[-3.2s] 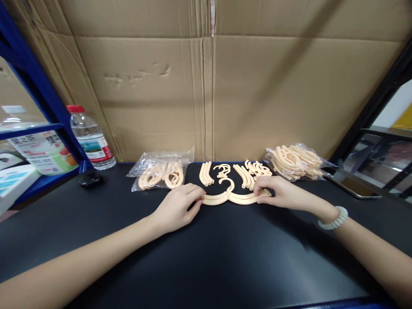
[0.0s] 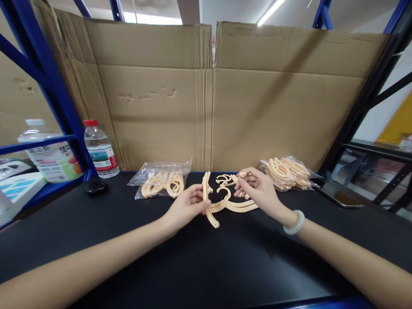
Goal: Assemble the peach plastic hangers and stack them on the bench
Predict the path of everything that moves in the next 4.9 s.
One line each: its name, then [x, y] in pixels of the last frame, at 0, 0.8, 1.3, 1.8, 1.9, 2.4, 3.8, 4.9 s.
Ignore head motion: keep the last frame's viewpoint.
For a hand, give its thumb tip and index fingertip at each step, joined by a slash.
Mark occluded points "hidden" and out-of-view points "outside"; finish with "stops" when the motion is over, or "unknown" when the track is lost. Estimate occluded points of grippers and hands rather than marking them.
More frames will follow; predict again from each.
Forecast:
peach hanger hook: [239, 178] [239, 189] [244, 192] [239, 191] [238, 192] [235, 193] stops
left hand: [212, 201]/[211, 191] [215, 207]/[206, 201] [215, 210]/[208, 202] [217, 213]/[212, 209] [217, 214]/[213, 210] [217, 214]/[213, 211] [218, 214]/[213, 214] [217, 210]/[206, 201]
right hand: [237, 178]/[238, 178] [235, 195]/[239, 189] [235, 200]/[236, 196] [230, 206]/[229, 206] [228, 209]/[226, 210] [229, 211]/[230, 213] [226, 213]/[229, 213] [230, 200]/[226, 199]

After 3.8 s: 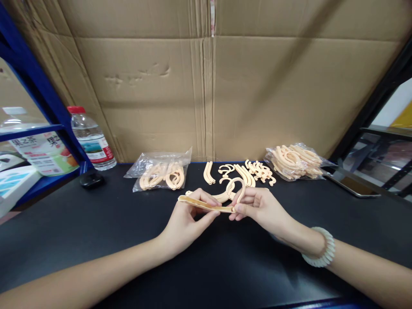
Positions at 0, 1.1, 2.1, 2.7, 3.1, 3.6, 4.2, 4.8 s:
peach curved hanger arm: [205, 205] [207, 201] [199, 207] [194, 205] [194, 205] [194, 206] [195, 209] [192, 204]
peach hanger hook: [240, 186] [238, 185] [214, 197] [220, 186] [225, 184] [224, 191] [225, 199] [221, 185]
peach curved hanger arm: [243, 174] [243, 174] [245, 175] [240, 174] [242, 173] [239, 187] [237, 190] [243, 190]
left hand: [221, 210]/[215, 209] [220, 206]/[207, 195] [229, 210]/[224, 215] [227, 206]/[220, 211] [228, 212]/[221, 211] [228, 218]/[223, 214] [230, 225]/[225, 221] [225, 207]/[219, 208]
right hand: [229, 208]/[233, 208] [235, 194]/[230, 192] [244, 178]/[241, 183] [245, 182]/[241, 180] [241, 195]/[244, 187] [232, 206]/[227, 199] [228, 213]/[226, 208] [232, 205]/[234, 196]

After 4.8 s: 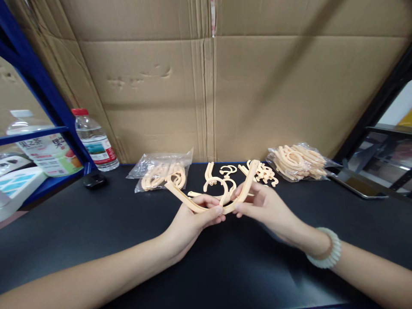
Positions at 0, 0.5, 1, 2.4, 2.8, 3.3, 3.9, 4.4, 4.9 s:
peach curved hanger arm: [193, 205] [206, 195] [213, 211] [214, 204] stops
peach hanger hook: [223, 185] [233, 180] [232, 186] [233, 183] stops
peach curved hanger arm: [245, 191] [253, 201] [257, 210] [258, 204] stops
left hand: [227, 208]/[220, 209] [207, 198]/[204, 191] [205, 209]/[202, 212] [202, 204]/[209, 204] [200, 202]/[208, 203] [200, 201]/[207, 203] [199, 199]/[204, 201] [199, 199]/[204, 201] [207, 180]/[210, 176]
right hand: [234, 205]/[235, 196] [265, 201]/[268, 198] [266, 211]/[271, 207] [269, 188]/[269, 189] [268, 184]/[268, 189] [268, 183]/[268, 188] [267, 183]/[266, 189] [267, 182]/[266, 188] [243, 175]/[237, 173]

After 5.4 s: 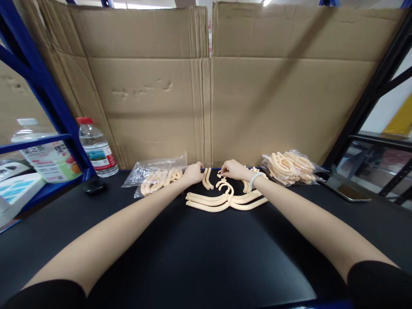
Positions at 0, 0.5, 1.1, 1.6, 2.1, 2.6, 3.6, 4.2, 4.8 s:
peach curved hanger arm: [204, 179] [197, 173] [215, 203] [212, 198] [212, 201] [212, 203] [211, 204] [209, 203] [205, 200]
peach hanger hook: [224, 173] [239, 163] [236, 181] [246, 194] [240, 186] [236, 188] [239, 191] [235, 192] [226, 187]
left hand: [207, 172]/[204, 168] [206, 168]/[203, 165] [217, 205]/[212, 201] [211, 201]/[207, 197] [213, 206]/[209, 203] [215, 210]/[212, 206] [215, 200]/[208, 201] [233, 221]/[232, 215] [230, 212]/[225, 212]
right hand: [218, 172]/[219, 171] [243, 154]/[241, 160] [241, 199]/[241, 193] [239, 207]/[240, 205] [238, 206]/[234, 207] [236, 207]/[237, 211] [232, 212]/[235, 213] [234, 207]/[234, 213] [247, 186]/[242, 185]

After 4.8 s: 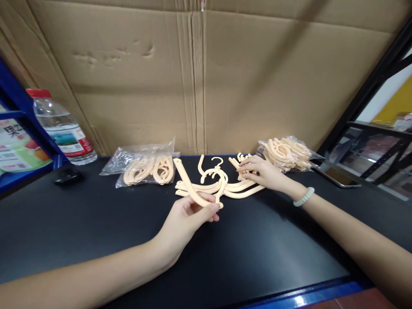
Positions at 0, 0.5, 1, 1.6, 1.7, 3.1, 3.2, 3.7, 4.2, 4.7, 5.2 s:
peach curved hanger arm: [193, 192] [194, 193] [188, 192] [190, 195] [186, 202] [187, 204] [187, 204] [187, 202] [190, 180] [192, 200] [198, 204]
peach hanger hook: [220, 176] [219, 176] [214, 177] [215, 185] [216, 192] [213, 205] [213, 203] [215, 193] [225, 156] [225, 177] [217, 179]
peach curved hanger arm: [238, 167] [237, 165] [234, 160] [229, 174] [233, 175] [240, 190] [241, 190] [236, 191] [249, 177] [245, 200] [242, 201]
left hand: [223, 204]/[218, 203] [223, 205]/[218, 203] [219, 204]/[214, 202] [222, 211]/[214, 207] [223, 214]/[216, 212] [224, 225]/[219, 219] [225, 224]/[218, 219] [225, 217]/[213, 214] [199, 186]/[192, 182] [192, 205]/[192, 198] [194, 204]/[197, 207]
right hand: [243, 174]/[237, 173] [238, 170]/[235, 175] [257, 160]/[252, 163] [230, 198]/[230, 197] [228, 202]/[228, 196] [222, 218]/[219, 211] [222, 218]/[221, 211] [219, 220]/[219, 213] [252, 177]/[254, 171] [257, 199]/[261, 195] [254, 198]/[259, 196]

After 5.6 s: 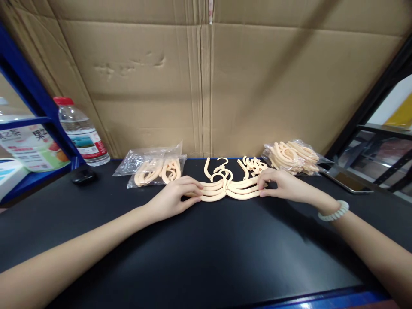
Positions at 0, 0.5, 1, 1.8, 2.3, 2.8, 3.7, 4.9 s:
peach curved hanger arm: [207, 168] [207, 168] [207, 168] [207, 168] [207, 168] [206, 166] [211, 199] [204, 197]
peach hanger hook: [223, 162] [223, 162] [223, 162] [223, 162] [223, 162] [222, 159] [256, 189] [242, 175]
left hand: [201, 198]/[202, 200] [199, 199]/[207, 195] [198, 198]/[206, 195] [196, 194]/[202, 195] [197, 182]/[202, 182] [208, 164]/[204, 161] [216, 193]/[218, 190] [223, 204]/[212, 202]
right hand: [257, 193]/[262, 193] [255, 193]/[257, 192] [255, 187]/[256, 190] [256, 183]/[256, 186] [252, 172]/[250, 176] [218, 164]/[218, 161] [252, 173]/[246, 173] [234, 196]/[229, 197]

